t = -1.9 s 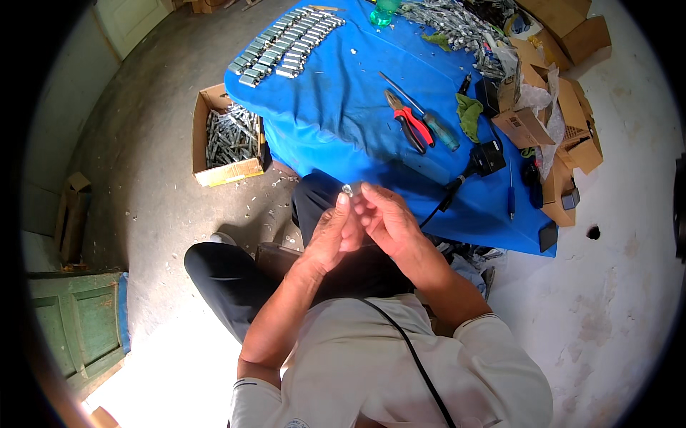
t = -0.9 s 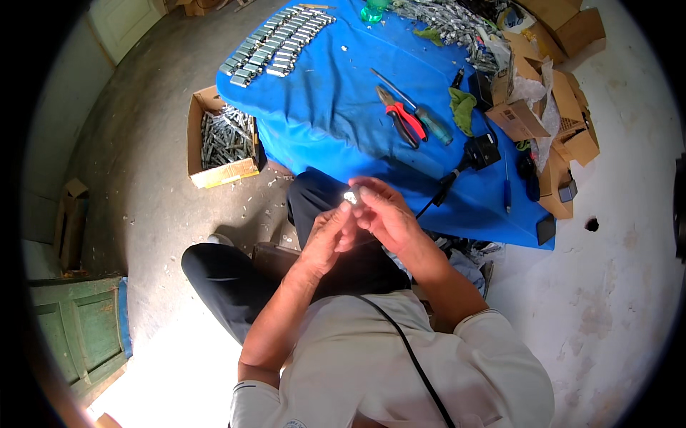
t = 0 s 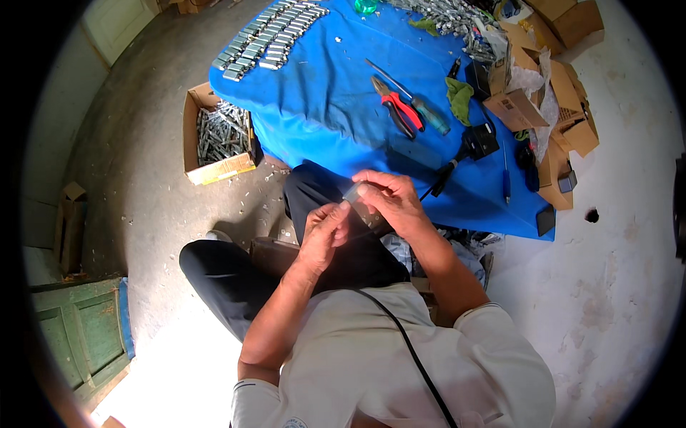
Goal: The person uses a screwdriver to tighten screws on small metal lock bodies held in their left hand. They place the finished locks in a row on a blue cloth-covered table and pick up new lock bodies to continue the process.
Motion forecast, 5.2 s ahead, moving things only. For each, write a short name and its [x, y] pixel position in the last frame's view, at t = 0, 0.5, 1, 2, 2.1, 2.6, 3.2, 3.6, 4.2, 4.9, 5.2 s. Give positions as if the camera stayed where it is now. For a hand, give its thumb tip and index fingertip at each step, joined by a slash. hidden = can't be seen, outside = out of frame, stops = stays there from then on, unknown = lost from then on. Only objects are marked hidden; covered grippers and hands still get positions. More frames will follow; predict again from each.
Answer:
small silver lock body: [353, 193] [360, 189] [354, 192] [346, 194] [346, 190] [323, 145] [283, 92] [269, 91] [268, 87] [265, 81] [265, 74]
left hand: [343, 204]/[338, 224] [324, 193]/[330, 221] [337, 197]/[338, 223] [325, 197]/[335, 226] [321, 197]/[331, 224] [312, 208]/[318, 228] [285, 228]/[288, 242] stops
right hand: [359, 190]/[353, 182] [370, 185]/[360, 178] [367, 185]/[357, 180] [354, 198]/[357, 183] [352, 197]/[355, 180] [333, 154]/[332, 138] [292, 101]/[295, 91] [280, 102]/[282, 91] [280, 97]/[282, 89] [276, 92]/[277, 81] [281, 87]/[277, 79]

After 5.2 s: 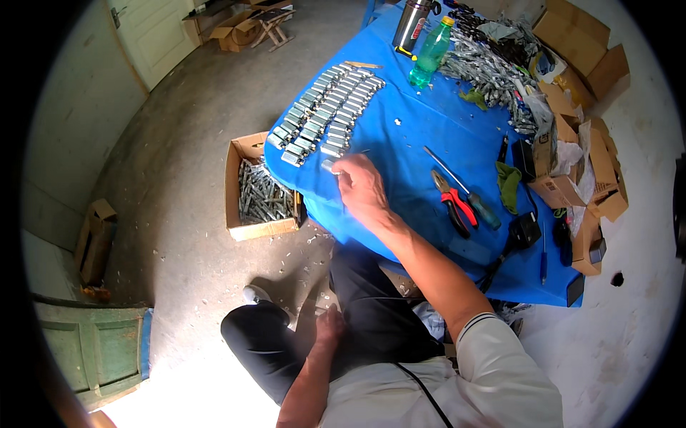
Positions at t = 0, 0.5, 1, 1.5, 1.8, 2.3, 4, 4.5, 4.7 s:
red and black pliers: [451, 198] [451, 198] [451, 198] [451, 198] [451, 198] [448, 197] [462, 189] [454, 186] [455, 187]
right hand: [342, 175]/[339, 167] [339, 179]/[344, 170] [332, 163]/[335, 151] [433, 205]/[432, 200] [487, 209]/[486, 205] [451, 229]/[462, 221] [459, 213]/[455, 211] [469, 211]/[466, 208] [470, 200]/[468, 196]

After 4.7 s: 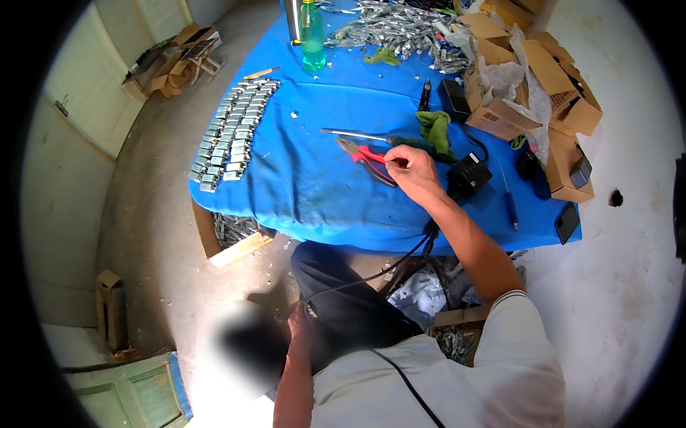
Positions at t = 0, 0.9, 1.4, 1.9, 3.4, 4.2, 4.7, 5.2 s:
tiny silver metal part: [294, 113] [296, 116] [283, 179] [299, 326] [308, 336] stops
left hand: [304, 306]/[306, 311] [329, 315]/[331, 325] [307, 286]/[307, 294] [299, 308]/[310, 326] [311, 319]/[314, 340] [311, 316]/[314, 334] stops
right hand: [388, 164]/[386, 160] [303, 121]/[307, 117] [294, 177]/[289, 179] [314, 317]/[308, 310] [319, 326]/[320, 328] [320, 325]/[319, 323] [323, 326]/[318, 321] [326, 324]/[320, 318]

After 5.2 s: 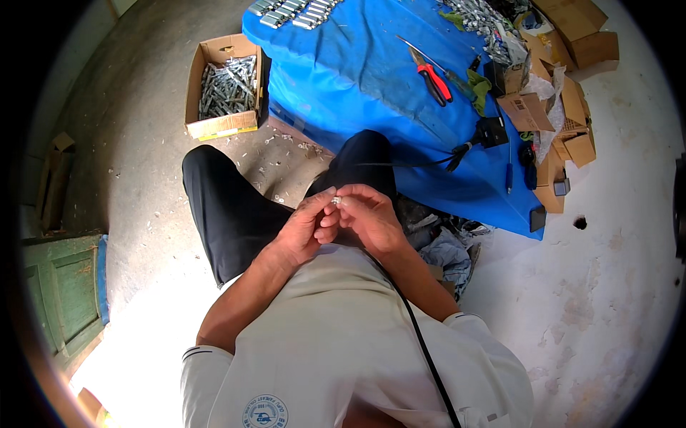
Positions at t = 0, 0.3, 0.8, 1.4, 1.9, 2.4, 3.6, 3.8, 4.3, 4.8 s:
tiny silver metal part: [336, 200] [336, 199] [336, 199] [333, 201] hidden hidden hidden hidden hidden [363, 121]
left hand: [329, 189]/[329, 210] [330, 188]/[328, 210] [330, 188]/[325, 214] [329, 191]/[329, 214] [329, 188]/[328, 212] [328, 187]/[325, 211] [333, 189]/[335, 209] [336, 189]/[333, 212] [327, 188]/[323, 213] [226, 162]/[224, 183]
right hand: [346, 201]/[340, 194] [345, 201]/[339, 193] [346, 197]/[341, 196] [344, 201]/[341, 194] [344, 199]/[344, 200] [342, 202]/[343, 198] [340, 201]/[345, 197] [340, 203]/[344, 197] [339, 197]/[335, 195] [372, 125]/[369, 117]

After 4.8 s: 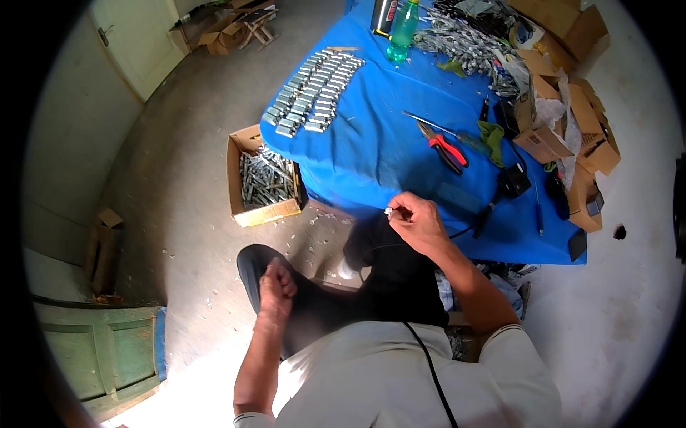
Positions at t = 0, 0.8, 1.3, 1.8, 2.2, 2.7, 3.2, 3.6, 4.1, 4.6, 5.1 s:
left hand: [275, 258]/[277, 276] [265, 249]/[265, 259] stops
right hand: [396, 214]/[392, 207] [369, 102]/[362, 88] [338, 59]/[337, 41] [329, 62]/[323, 44] [325, 62]/[318, 45] [321, 73]/[310, 53] [311, 81]/[300, 62] [309, 86]/[297, 69] [303, 98]/[287, 77] [301, 107]/[285, 84] [299, 113]/[280, 88]

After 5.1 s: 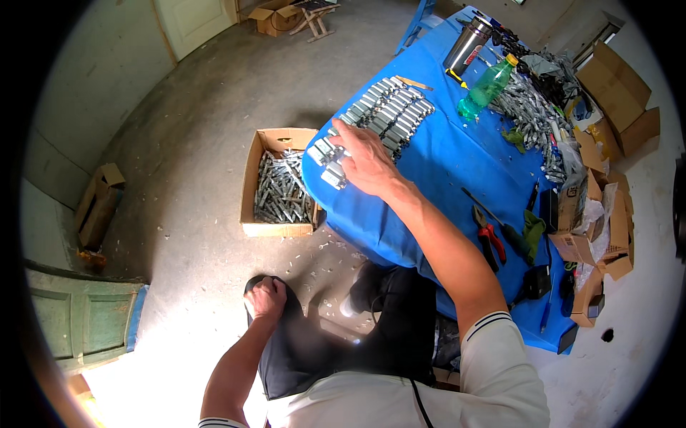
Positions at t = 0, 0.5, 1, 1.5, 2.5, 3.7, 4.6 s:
right hand: [351, 155]/[338, 120] [375, 156]/[364, 117] [371, 180]/[360, 141] [379, 168]/[377, 132] [391, 151]/[393, 116] [405, 125]/[409, 96] [421, 106]/[426, 85]

